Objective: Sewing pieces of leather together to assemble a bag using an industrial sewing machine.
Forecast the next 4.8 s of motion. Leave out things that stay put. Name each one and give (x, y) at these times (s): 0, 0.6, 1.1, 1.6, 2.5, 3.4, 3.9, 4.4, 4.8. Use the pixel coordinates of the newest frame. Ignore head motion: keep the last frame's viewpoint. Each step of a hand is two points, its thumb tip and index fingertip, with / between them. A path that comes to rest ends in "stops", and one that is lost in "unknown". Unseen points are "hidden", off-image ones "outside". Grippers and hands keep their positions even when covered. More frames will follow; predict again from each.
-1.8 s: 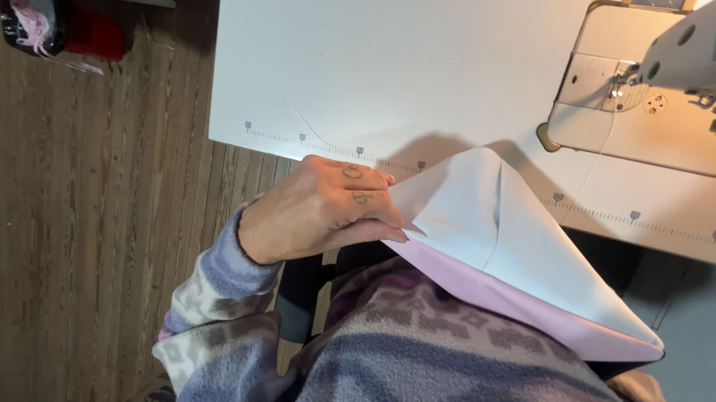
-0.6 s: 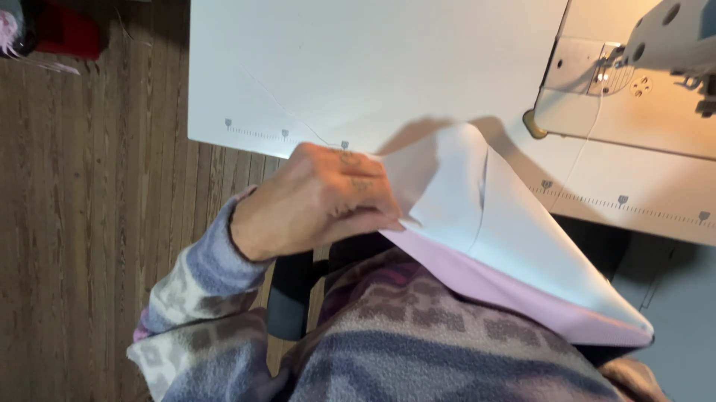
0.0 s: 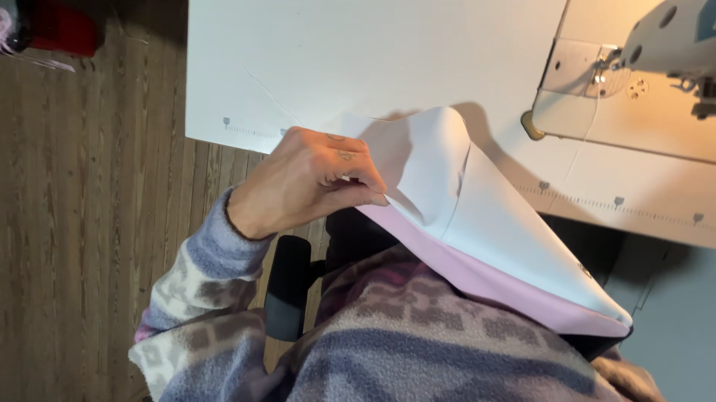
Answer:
pink and white leather bag piece: (459, 223) (459, 226) (460, 218) (459, 205) (457, 206) (457, 198) (452, 198) (444, 189) (433, 193)
left hand: (380, 200)/(376, 189) (420, 235)/(422, 223) (405, 214)/(412, 205) (418, 202)/(416, 187) (438, 207)/(434, 193) (469, 212)/(463, 202) (456, 206)/(448, 193) (493, 224)/(486, 202) (482, 222)/(467, 205)
right hand: (564, 283)/(571, 271) (556, 286)/(563, 273) (549, 289)/(557, 274) (543, 290)/(550, 275) (528, 293)/(535, 276) (519, 293)/(527, 274) (515, 292)/(523, 272) stops

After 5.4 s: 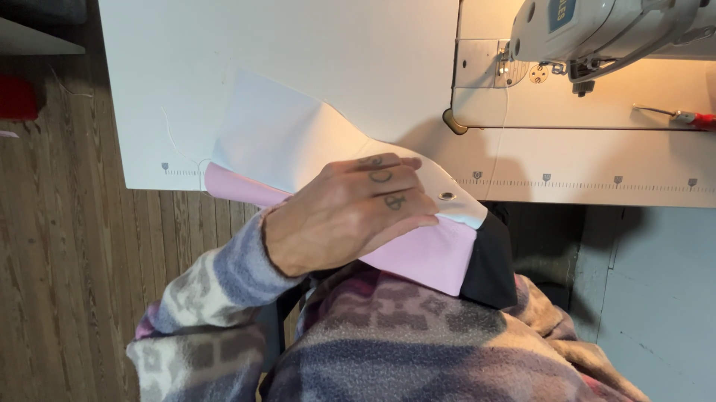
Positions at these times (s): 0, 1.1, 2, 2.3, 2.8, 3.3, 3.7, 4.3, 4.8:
pink and white leather bag piece: (352, 195) (389, 205) (411, 259) (441, 270) (462, 283) (453, 311) (447, 322) (446, 324) (328, 180)
left hand: (430, 228)/(420, 211) (261, 136)/(262, 120) (358, 222)/(320, 195) (389, 229)/(352, 208) (414, 244)/(418, 212) (420, 269)/(417, 241) (426, 274)/(422, 255) (362, 237)/(368, 229) outside
right hand: (492, 258)/(496, 238) (532, 269)/(527, 252) (423, 246)/(438, 214) (437, 232)/(458, 207) (459, 239)/(487, 225) (462, 254)/(490, 248) (454, 259)/(484, 258) (456, 263)/(487, 262) (450, 183)/(449, 134)

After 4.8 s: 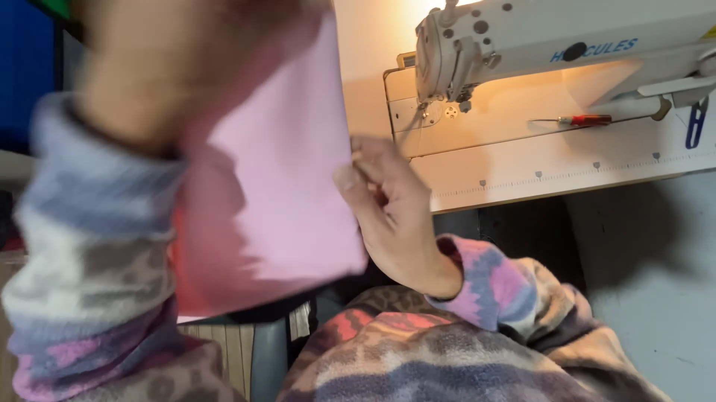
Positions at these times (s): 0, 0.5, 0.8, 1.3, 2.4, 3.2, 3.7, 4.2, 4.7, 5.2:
pink and white leather bag piece: (274, 184) (243, 252) (247, 246) (260, 238) (301, 231) (325, 243) (321, 248) (310, 241) (303, 242) (311, 232)
left hand: (306, 8)/(289, 8) (319, 122)/(315, 121) (330, 128)/(323, 124) (376, 123)/(374, 121) (415, 119)/(413, 109) (379, 155)/(409, 130) (377, 164)/(400, 148) (331, 117)/(337, 90) (387, 135)/(396, 123) (395, 110)/(392, 111)
right hand: (346, 172)/(342, 149) (358, 179)/(358, 141) (291, 58)/(279, 32) (376, 140)/(381, 131) (417, 150)/(421, 133) (438, 207)/(446, 187) (426, 217)/(433, 198) (424, 197)/(432, 178) (392, 176)/(403, 154) (650, 140)/(666, 134)

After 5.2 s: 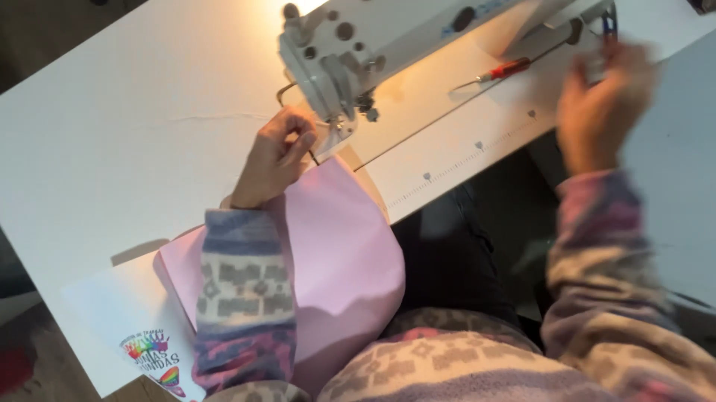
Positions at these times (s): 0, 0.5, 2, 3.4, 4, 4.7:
pink and white leather bag piece: (291, 285) (291, 285) (291, 285) (266, 312) (273, 315) (272, 282)
left hand: (314, 135)/(312, 138) (303, 129)/(299, 133) (94, 140)/(54, 160) (283, 213)/(277, 184) (313, 202)/(311, 196) (334, 140)/(328, 139)
right hand: (575, 77)/(588, 66) (586, 87)/(582, 85) (665, 27)/(664, 21) (312, 214)/(316, 203) (326, 211)/(327, 202) (357, 178)/(346, 160)

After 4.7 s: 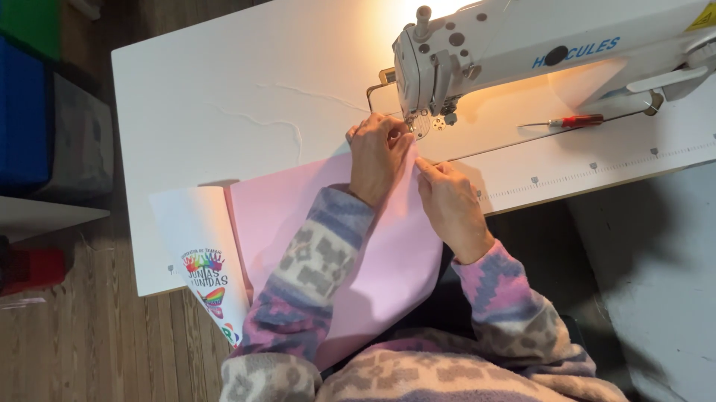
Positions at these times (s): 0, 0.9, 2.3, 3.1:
left hand: (410, 138)/(405, 136) (404, 152)/(406, 130) (405, 149)/(409, 138) (406, 144)/(404, 138)
right hand: (421, 177)/(415, 159) (416, 161)/(413, 130) (431, 208)/(430, 198) (440, 265)/(424, 266)

